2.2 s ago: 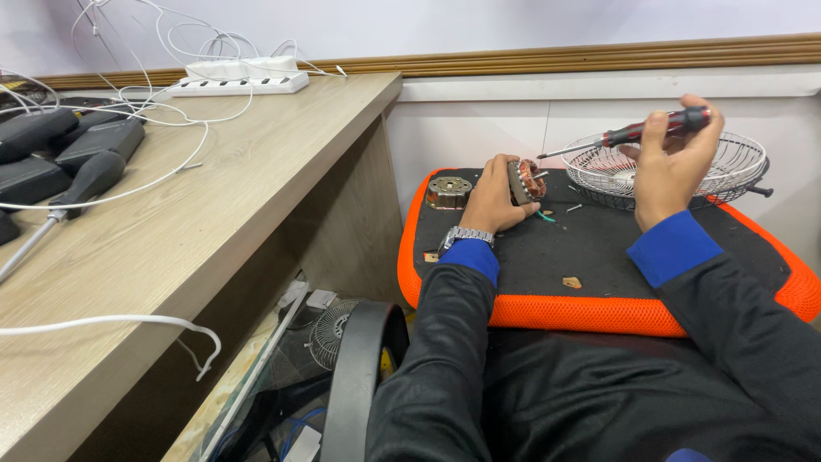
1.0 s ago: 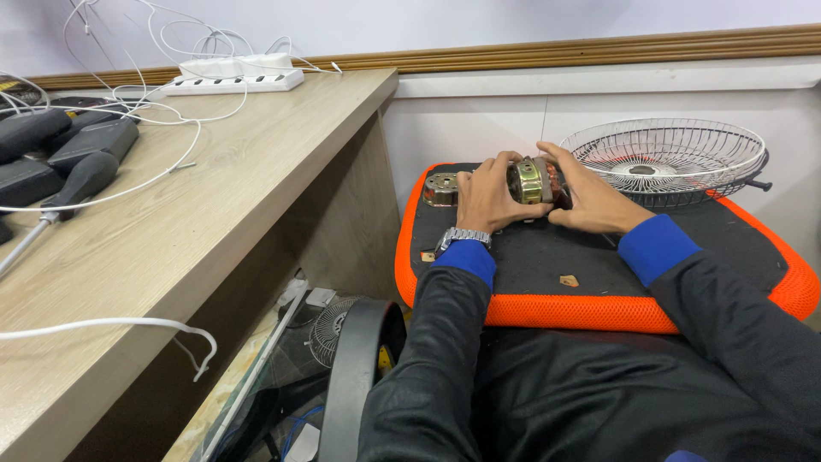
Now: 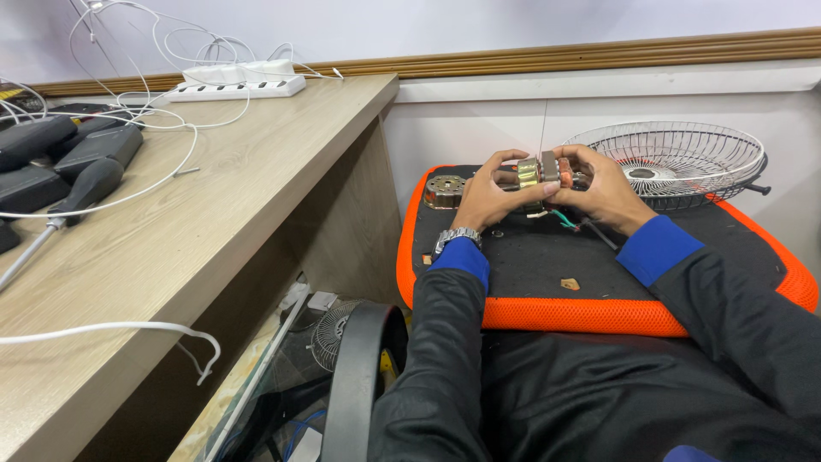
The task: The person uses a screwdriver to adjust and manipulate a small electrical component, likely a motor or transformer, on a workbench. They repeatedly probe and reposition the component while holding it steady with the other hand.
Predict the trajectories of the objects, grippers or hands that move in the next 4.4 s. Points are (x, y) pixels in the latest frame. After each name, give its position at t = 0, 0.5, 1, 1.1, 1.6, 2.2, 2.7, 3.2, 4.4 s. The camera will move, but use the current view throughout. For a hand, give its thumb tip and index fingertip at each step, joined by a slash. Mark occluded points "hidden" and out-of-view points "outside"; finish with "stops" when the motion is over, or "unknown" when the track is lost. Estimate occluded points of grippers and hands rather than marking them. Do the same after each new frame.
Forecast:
brass motor housing with rotor shaft: (527, 173) (535, 166) (536, 159) (535, 155) (522, 157) (523, 161) (525, 168) (526, 159) (518, 165)
left hand: (549, 192)/(523, 156) (544, 174)/(499, 149) (540, 168)/(495, 158) (536, 163)/(497, 156) (510, 148)/(527, 169) (515, 151)/(513, 157) (521, 150)/(513, 164) (516, 139)/(520, 155) (510, 140)/(516, 164)
right hand: (550, 197)/(551, 158) (558, 171)/(554, 171) (557, 162)/(556, 166) (558, 162)/(558, 160) (538, 188)/(562, 141) (543, 168)/(540, 168) (526, 200)/(545, 150) (526, 192)/(539, 158) (519, 204)/(542, 163)

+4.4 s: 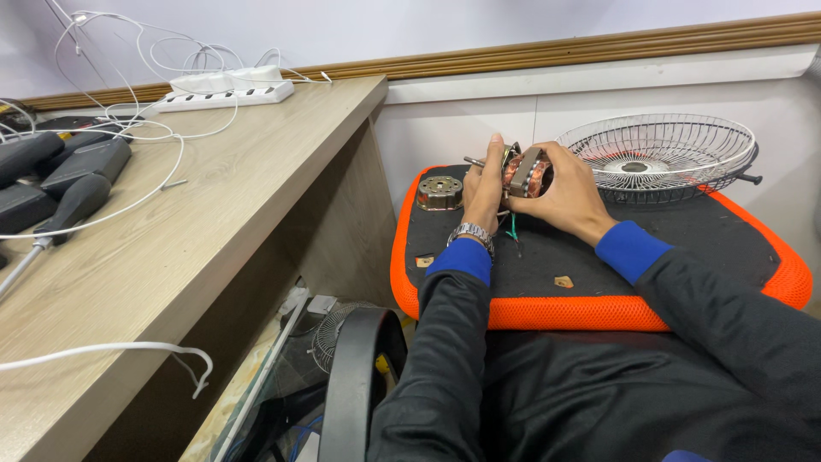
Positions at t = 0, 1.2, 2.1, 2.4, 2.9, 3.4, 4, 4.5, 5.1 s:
copper-wound motor stator: (527, 173) (528, 168) (541, 168) (537, 168) (537, 169) (529, 171) (576, 147) (585, 144) (539, 186)
brass motor housing with rotor shaft: (507, 160) (503, 154) (508, 158) (507, 162) (502, 161) (505, 164) (453, 159) (509, 169) (475, 156)
left hand: (497, 136)/(505, 160) (498, 134)/(496, 142) (481, 142)/(506, 139) (487, 138)/(514, 147) (516, 141)/(523, 165) (496, 139)/(521, 161) (443, 136)/(465, 153) (542, 177)/(492, 150) (491, 139)/(460, 151)
right hand: (509, 199)/(530, 157) (509, 196)/(530, 144) (523, 171)/(519, 175) (513, 194)/(536, 157) (517, 192)/(543, 152) (514, 200)/(530, 143) (553, 154)/(572, 139) (566, 142)/(580, 135) (522, 212)/(544, 148)

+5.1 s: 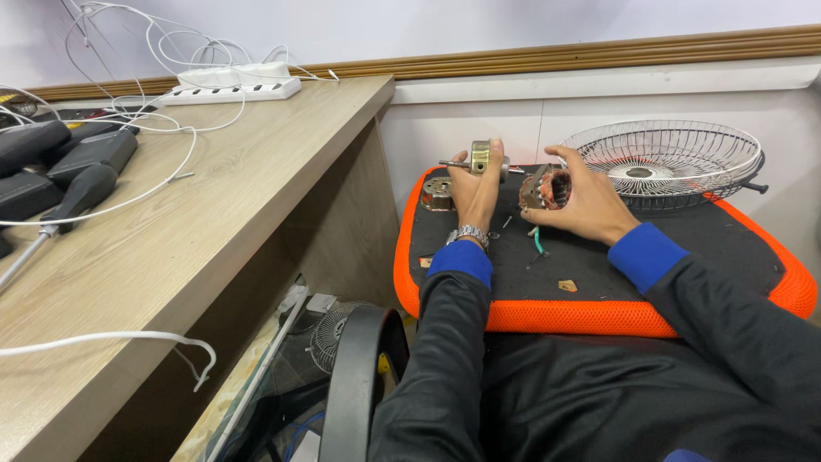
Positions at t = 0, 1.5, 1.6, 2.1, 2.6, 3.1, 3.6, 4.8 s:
red and black screwdriver: hidden (565, 163) (567, 161) (561, 139) (547, 153) (544, 161) (537, 167) (613, 119)
copper-wound motor stator: (546, 190) (527, 202) stops
left hand: (500, 142)/(467, 154) (521, 173)/(460, 137) (519, 174)/(463, 138) (509, 174)/(462, 130) (512, 177)/(473, 130) (508, 177)/(471, 131) (509, 171)/(472, 129) (502, 181)/(473, 134)
right hand: (529, 216)/(552, 153) (566, 170)/(569, 172) (559, 168)/(560, 171) (572, 138)/(555, 157) (553, 154)/(548, 173) (547, 168)/(548, 186) (547, 169)/(550, 181) (597, 126)/(580, 128)

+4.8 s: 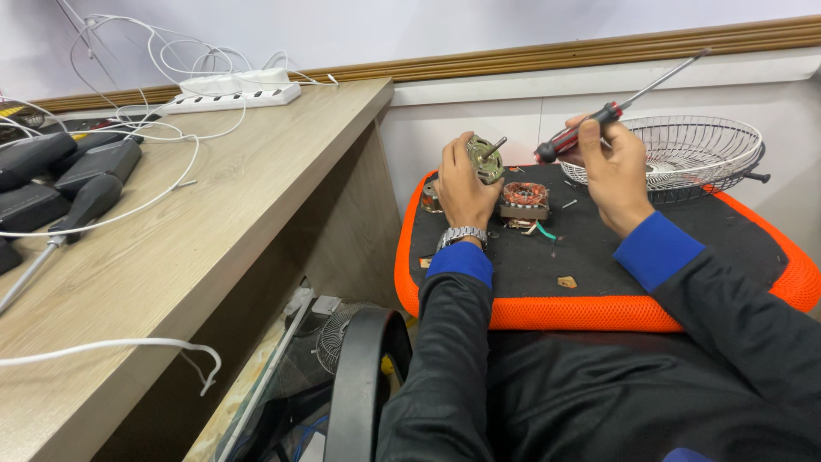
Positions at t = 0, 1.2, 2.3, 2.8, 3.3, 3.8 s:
red and black screwdriver: (608, 115) (628, 114) (631, 69) (583, 98) (552, 133) (561, 167)
brass motor housing with rotor shaft: (484, 158) (488, 159) (486, 154) (485, 156) (482, 158) (480, 176)
left hand: (500, 180)/(469, 134) (491, 181)/(478, 126) (502, 175)/(468, 125) (502, 178)/(469, 125) (501, 174)/(460, 129) (505, 167)/(451, 140)
right hand: (593, 123)/(576, 126) (601, 112)/(589, 114) (591, 85)/(590, 80) (555, 114)/(555, 109) (543, 148)/(542, 142) (562, 173)/(568, 155)

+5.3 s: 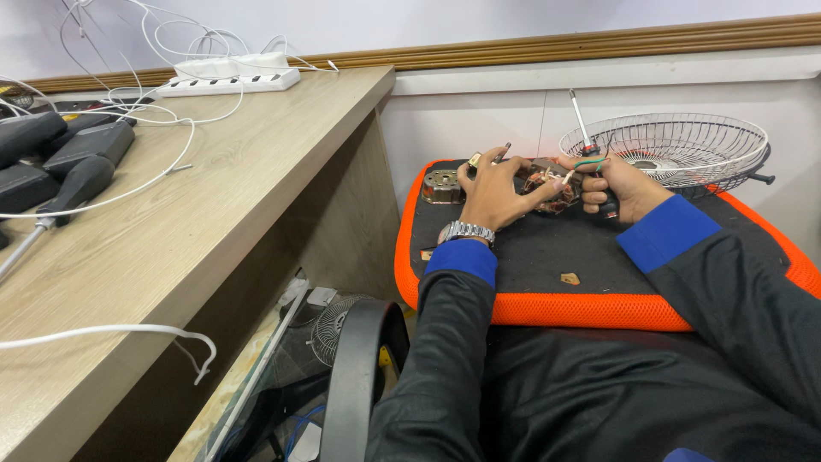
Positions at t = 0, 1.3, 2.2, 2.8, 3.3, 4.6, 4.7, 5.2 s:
red and black screwdriver: (590, 150) (578, 167) (644, 124) (622, 123) (607, 128) (604, 132) stops
right hand: (577, 158)/(557, 163) (578, 185)/(571, 163) (667, 123)/(707, 109) (640, 104)/(692, 81) (631, 108)/(674, 83) (645, 114)/(664, 92) (649, 119)/(664, 96) (654, 114)/(660, 102)

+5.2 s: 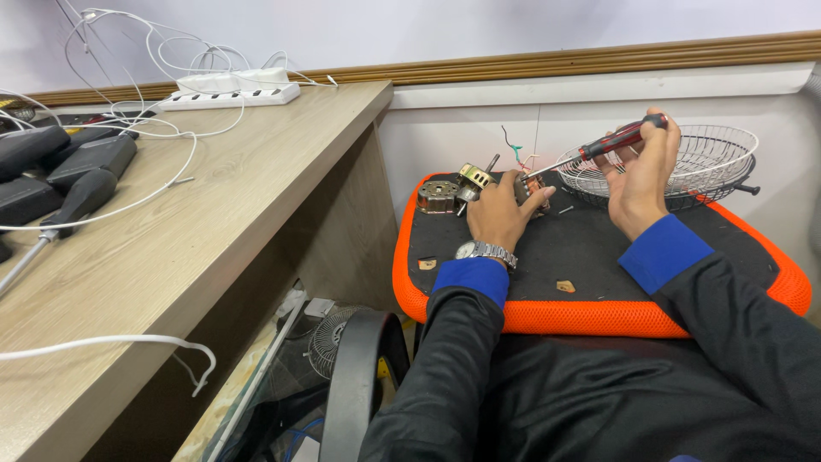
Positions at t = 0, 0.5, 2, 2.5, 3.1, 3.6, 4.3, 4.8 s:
left hand: (554, 190)/(515, 176) (553, 188)/(519, 171) (552, 193)/(511, 177) (549, 194)/(509, 178) (556, 223)/(504, 178) (550, 201)/(502, 180) stops
right hand: (645, 126)/(651, 114) (647, 124)/(670, 102) (643, 135)/(676, 110) (635, 137)/(670, 108) (638, 136)/(673, 105) (627, 142)/(666, 115) (627, 140)/(666, 111) (628, 140)/(670, 106)

